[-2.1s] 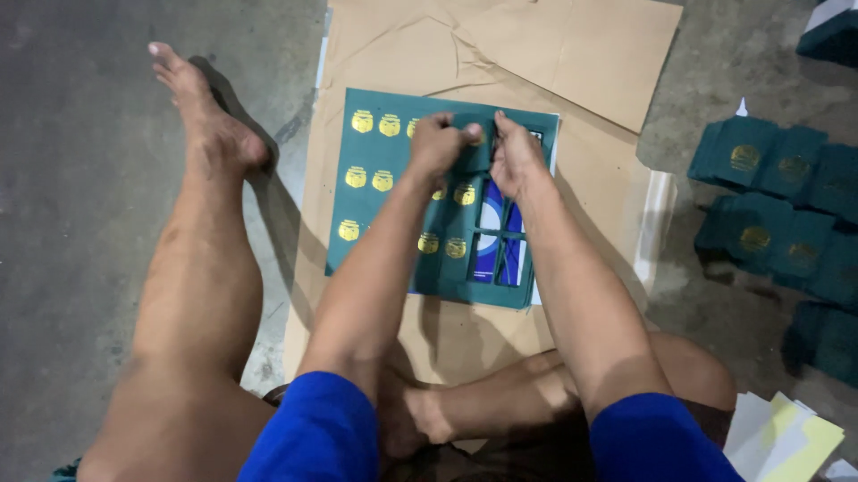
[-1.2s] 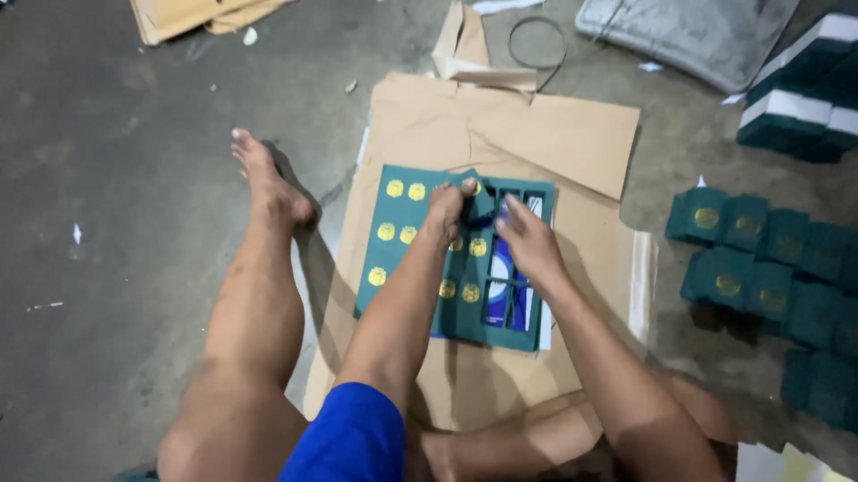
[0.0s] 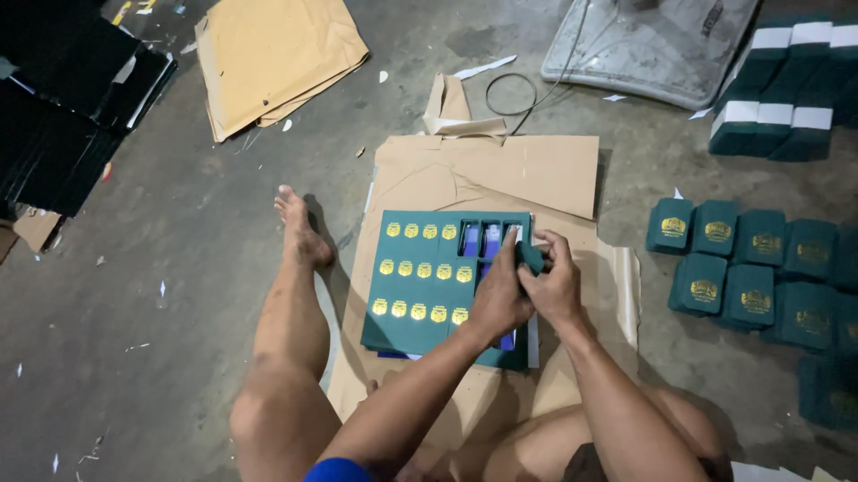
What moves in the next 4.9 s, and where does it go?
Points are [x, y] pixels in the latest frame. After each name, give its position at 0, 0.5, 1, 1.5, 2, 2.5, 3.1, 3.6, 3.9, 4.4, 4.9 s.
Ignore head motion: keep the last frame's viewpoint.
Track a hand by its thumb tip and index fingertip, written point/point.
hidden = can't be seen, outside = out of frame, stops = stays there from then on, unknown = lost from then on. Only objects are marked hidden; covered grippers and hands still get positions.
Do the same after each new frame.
stack of green tags with gold logo: [528, 258] [504, 264] [509, 260] [511, 259] [510, 260] [515, 264] [525, 260] [522, 265] stops
left hand: [536, 293]/[511, 229] [494, 244]/[496, 246] [501, 235]/[504, 238] [509, 235]/[509, 240] [508, 235]/[512, 243] [506, 234]/[516, 252] [495, 236]/[512, 274] [492, 243]/[496, 272] [493, 249]/[492, 276] [493, 244]/[501, 268] [498, 250]/[499, 235]
right hand: [521, 264]/[537, 234] [512, 273]/[512, 246] [515, 273]/[514, 252] [515, 270]/[517, 253] [515, 271]/[516, 252] [518, 265]/[516, 252] [553, 249]/[536, 259] [553, 249]/[537, 260] [550, 251]/[531, 261] [558, 254]/[529, 261] [532, 273]/[522, 268]

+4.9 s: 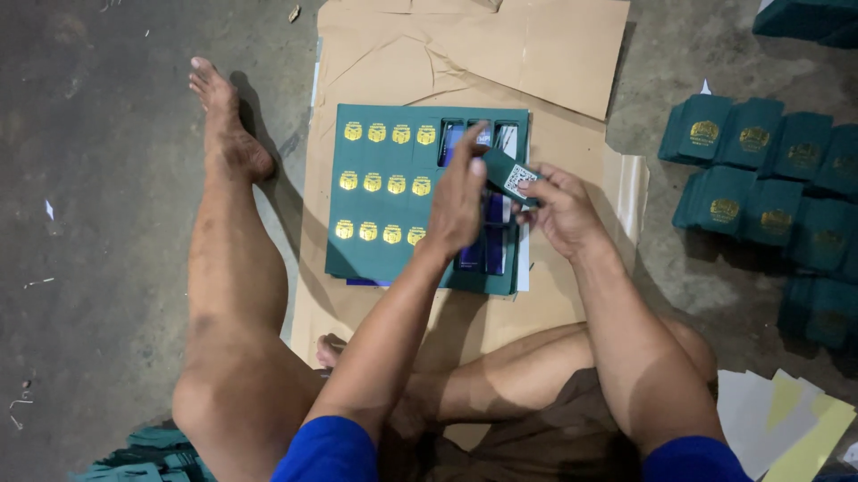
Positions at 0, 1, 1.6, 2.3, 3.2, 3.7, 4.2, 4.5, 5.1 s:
left hand: [483, 161]/[486, 139] [479, 147]/[486, 158] [474, 150]/[484, 178] [484, 159]/[499, 193] [477, 143]/[488, 174] [484, 153]/[484, 187] [488, 158]/[480, 189] [483, 157]/[483, 183] [480, 159]/[501, 180]
right hand: [524, 185]/[513, 178] [510, 185]/[509, 176] [542, 167]/[526, 170] [551, 170]/[530, 177] [539, 173]/[523, 166] [549, 168]/[532, 167] [554, 168]/[534, 169] [554, 170]/[533, 172] [553, 173]/[534, 179]

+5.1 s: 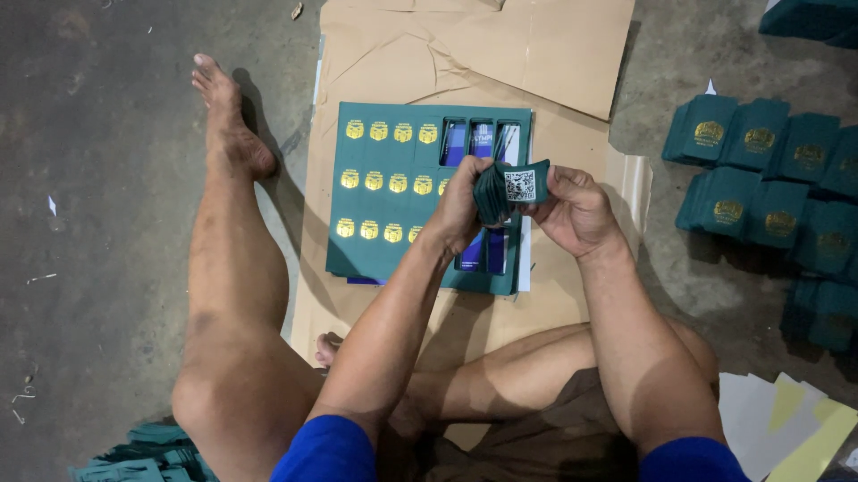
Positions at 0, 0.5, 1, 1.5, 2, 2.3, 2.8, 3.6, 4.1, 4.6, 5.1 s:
stack of green tags with gold logo: [512, 186] [512, 191] [524, 210] [537, 285] [839, 291] [851, 282] outside [840, 288] stops
left hand: [485, 159]/[505, 179] [499, 159]/[493, 156] [539, 223]/[540, 182] [552, 351]/[578, 289] [505, 321]/[514, 307] [511, 325]/[521, 311] [515, 326]/[523, 313] [511, 294]/[519, 279] [385, 163]/[385, 155] stops
right hand: [557, 172]/[539, 179] [544, 202]/[529, 180] [513, 237]/[526, 229] [536, 300]/[547, 286] [785, 299]/[828, 314] [790, 288]/[831, 295] [781, 288]/[828, 286] [716, 252]/[752, 229] [453, 178]/[464, 159] [446, 159]/[467, 155] [450, 156]/[453, 156]

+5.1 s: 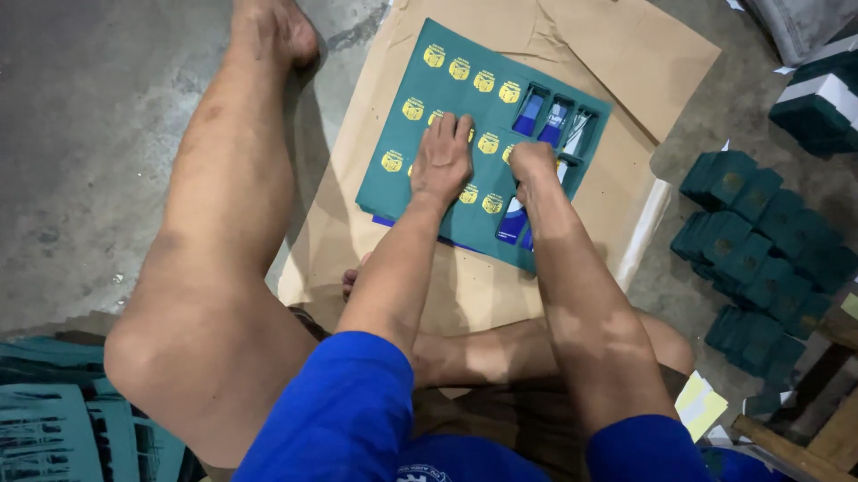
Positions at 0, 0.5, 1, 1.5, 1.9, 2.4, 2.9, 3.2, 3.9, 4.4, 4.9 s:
stack of green tags with gold logo: [511, 155] [511, 155] [513, 159] [513, 163] [515, 165] [509, 151] [512, 154] [514, 162] [496, 156] [485, 178] [463, 191]
left hand: [461, 143]/[468, 124] [462, 142]/[468, 123] [488, 146]/[491, 113] [489, 149]/[493, 118] [488, 144]/[494, 113] [517, 158]/[499, 128] [516, 166]/[491, 151] [515, 163]/[494, 154] [515, 161]/[500, 155] [499, 156]/[492, 159] [477, 162]/[469, 164]
right hand: [519, 153]/[515, 153] [524, 153]/[517, 154] [532, 137]/[519, 144] [533, 142]/[513, 144] [537, 142]/[518, 142] [527, 135]/[509, 145] [531, 145]/[513, 155] [531, 149]/[513, 164] [519, 152]/[507, 163] [485, 187]/[500, 170] [494, 202]/[494, 196]

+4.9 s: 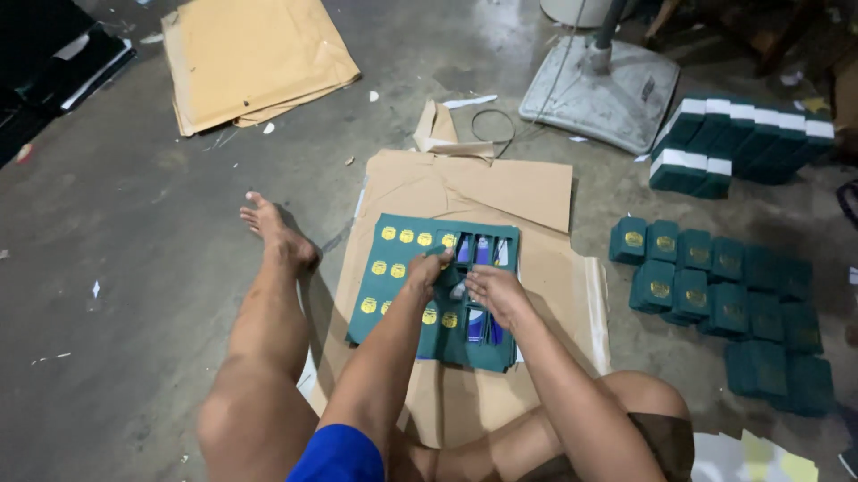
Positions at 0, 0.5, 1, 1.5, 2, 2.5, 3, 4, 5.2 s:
stack of green tags with gold logo: [446, 272] [489, 282] [512, 309] [505, 303] [499, 294] [503, 299] [505, 300] [498, 298] [491, 302]
left hand: [452, 249]/[448, 253] [497, 272]/[488, 269] [509, 338]/[501, 276] [499, 276]/[499, 281] [490, 270]/[489, 283] [478, 274]/[499, 304] [482, 281]/[489, 304] [476, 277]/[481, 299] [484, 274]/[485, 279]
right hand: [474, 274]/[474, 270] [498, 300]/[500, 294] [503, 313]/[518, 291] [510, 312]/[512, 287] [507, 301]/[507, 292] [529, 292]/[511, 292] [532, 291]/[520, 296] [542, 292]/[514, 295] [501, 310]/[504, 297]

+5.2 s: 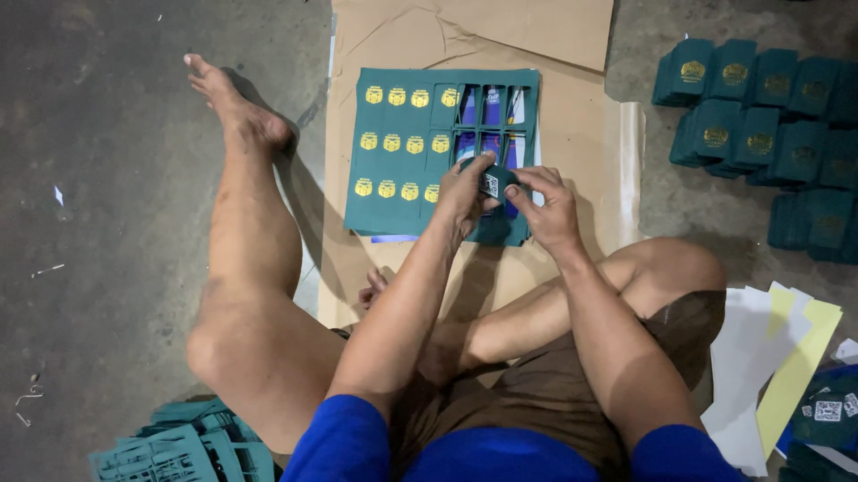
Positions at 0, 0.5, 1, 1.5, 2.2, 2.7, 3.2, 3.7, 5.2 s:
stack of green tags with gold logo: [497, 183] [509, 182] [512, 186] [511, 189] [508, 189] [505, 189] [506, 191] [506, 192] [502, 207]
left hand: [487, 151]/[490, 158] [481, 154]/[489, 181] [489, 163]/[481, 196] [491, 166]/[497, 206] [486, 164]/[489, 199] [486, 165]/[489, 197] [488, 165]/[485, 196] [489, 165]/[489, 200] [499, 175]/[494, 189]
right hand: [509, 191]/[511, 175] [535, 177]/[522, 181] [541, 177]/[528, 181] [543, 179]/[531, 182] [541, 180]/[527, 182] [540, 181]/[533, 182] [541, 181]/[535, 187] [542, 184]/[533, 187] [509, 211]/[509, 207]

